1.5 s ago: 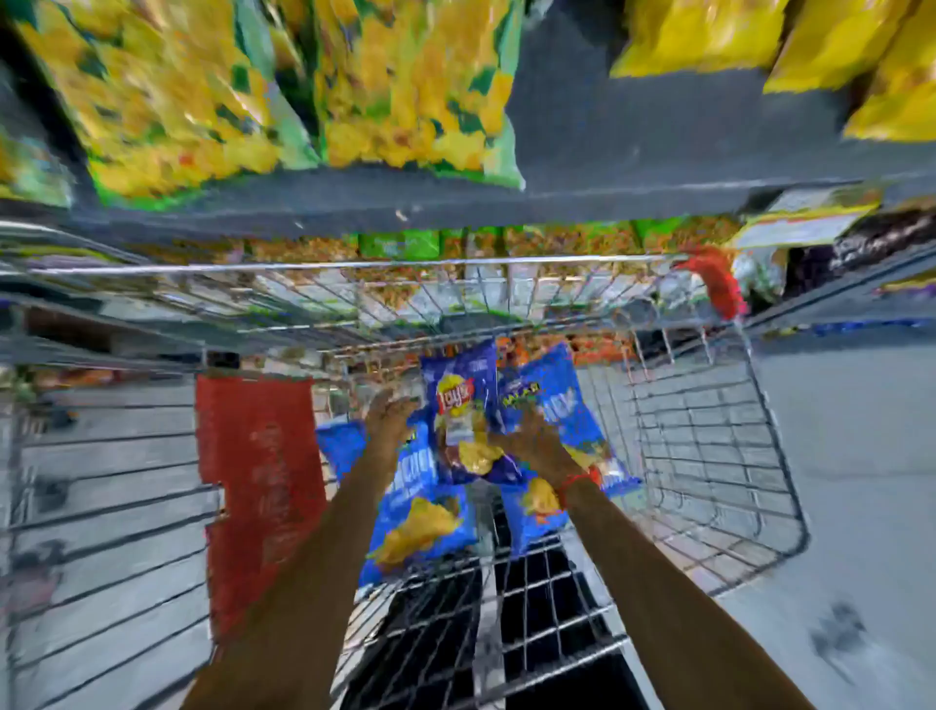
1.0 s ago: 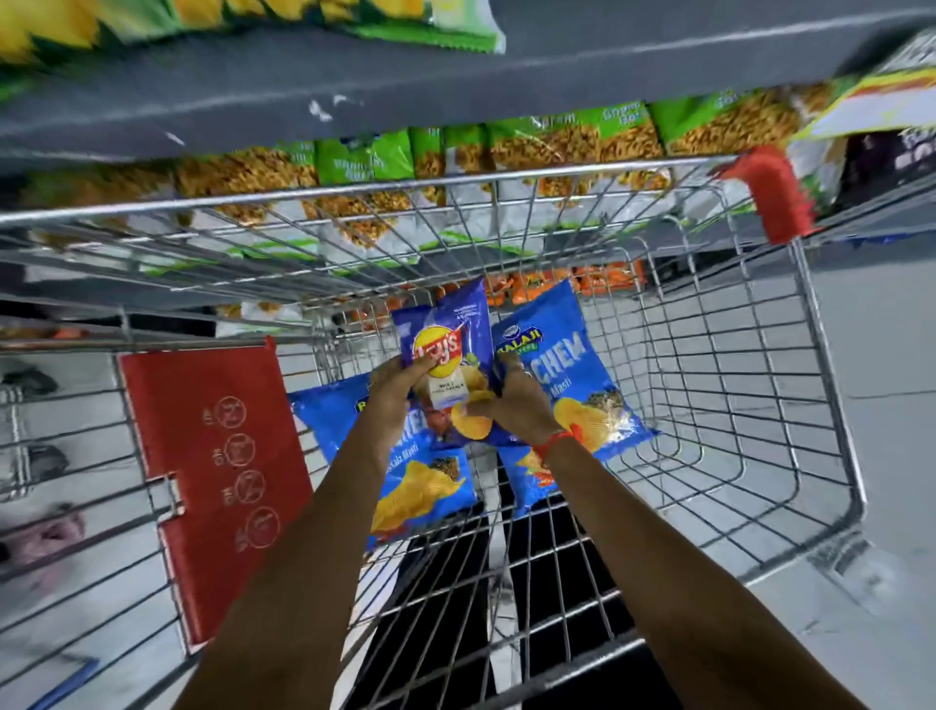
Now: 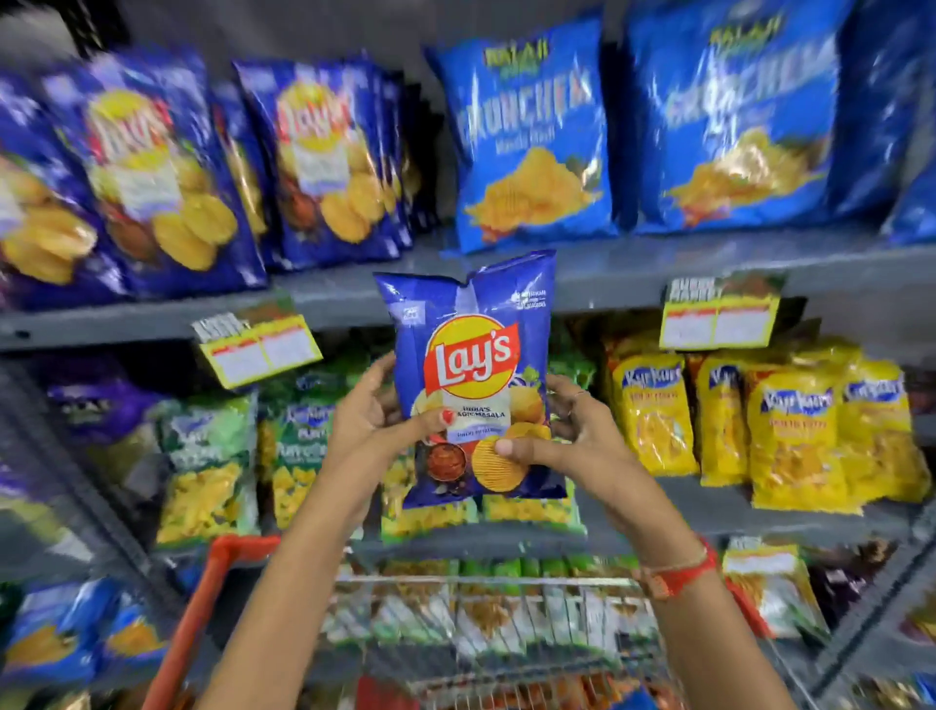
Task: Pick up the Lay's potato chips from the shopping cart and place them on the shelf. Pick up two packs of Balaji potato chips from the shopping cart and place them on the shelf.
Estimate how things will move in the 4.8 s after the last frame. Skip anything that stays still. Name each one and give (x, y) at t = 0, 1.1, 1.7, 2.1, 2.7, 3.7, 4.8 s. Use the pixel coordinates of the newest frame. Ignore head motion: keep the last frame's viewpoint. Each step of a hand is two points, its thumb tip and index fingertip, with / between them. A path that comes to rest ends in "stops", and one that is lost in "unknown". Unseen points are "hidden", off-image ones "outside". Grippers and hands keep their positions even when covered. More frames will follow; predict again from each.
dark blue Lay's chips bag: (475, 381) (336, 189) hidden hidden hidden (335, 182) (335, 182)
blue Balaji Crunchem chips bag: outside outside outside outside outside (610, 390) (551, 147)
left hand: (459, 430)/(424, 359) (286, 241)/(253, 209) outside outside outside (576, 458)/(546, 405) (502, 198)/(443, 146)
right hand: (494, 451)/(516, 382) (386, 243)/(417, 193) outside unknown

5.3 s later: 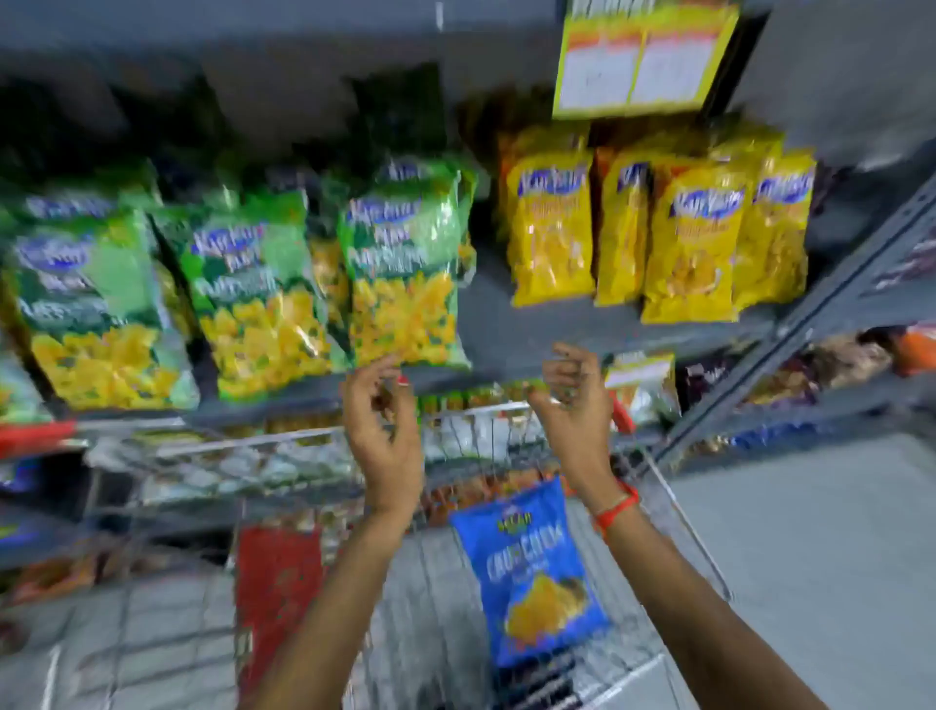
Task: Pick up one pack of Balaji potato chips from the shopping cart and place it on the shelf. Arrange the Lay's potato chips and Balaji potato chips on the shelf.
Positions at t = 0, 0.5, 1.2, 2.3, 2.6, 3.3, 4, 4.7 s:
blue Balaji Crunchem chips bag: (528, 572) (524, 542) (524, 501) outside outside outside stops
left hand: (398, 379)/(393, 362) (519, 589)/(506, 598) (515, 548)/(480, 547) outside outside unknown

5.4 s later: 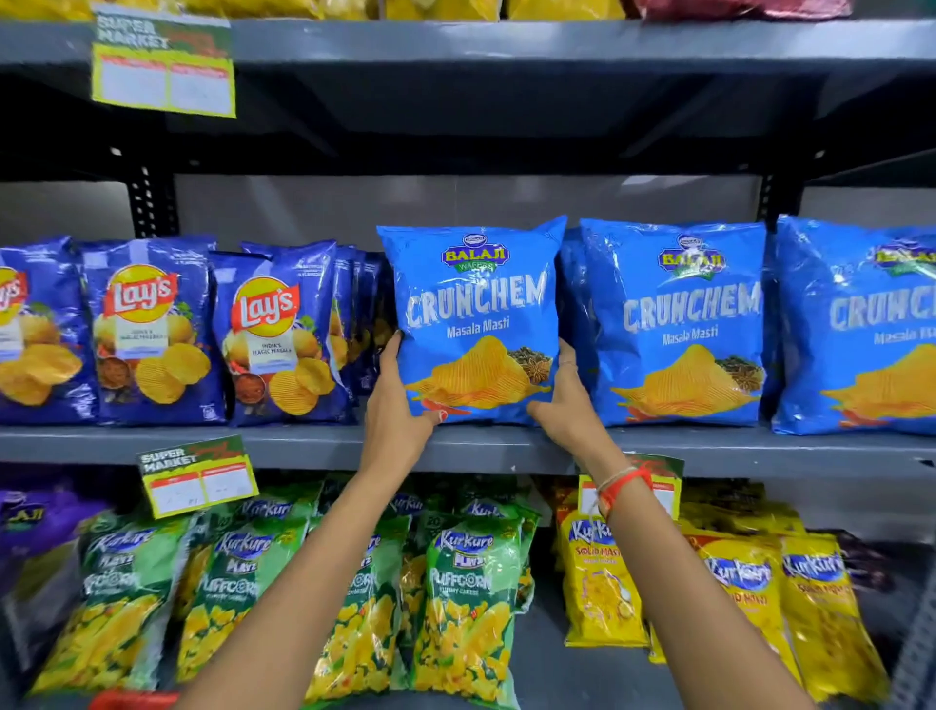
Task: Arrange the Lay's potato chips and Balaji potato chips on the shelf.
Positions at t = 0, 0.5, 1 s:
left hand: (449, 407)/(399, 331) (583, 368)/(559, 301) (620, 400)/(615, 310)
right hand: (534, 405)/(553, 334) (700, 344)/(740, 298) (707, 378)/(757, 352)

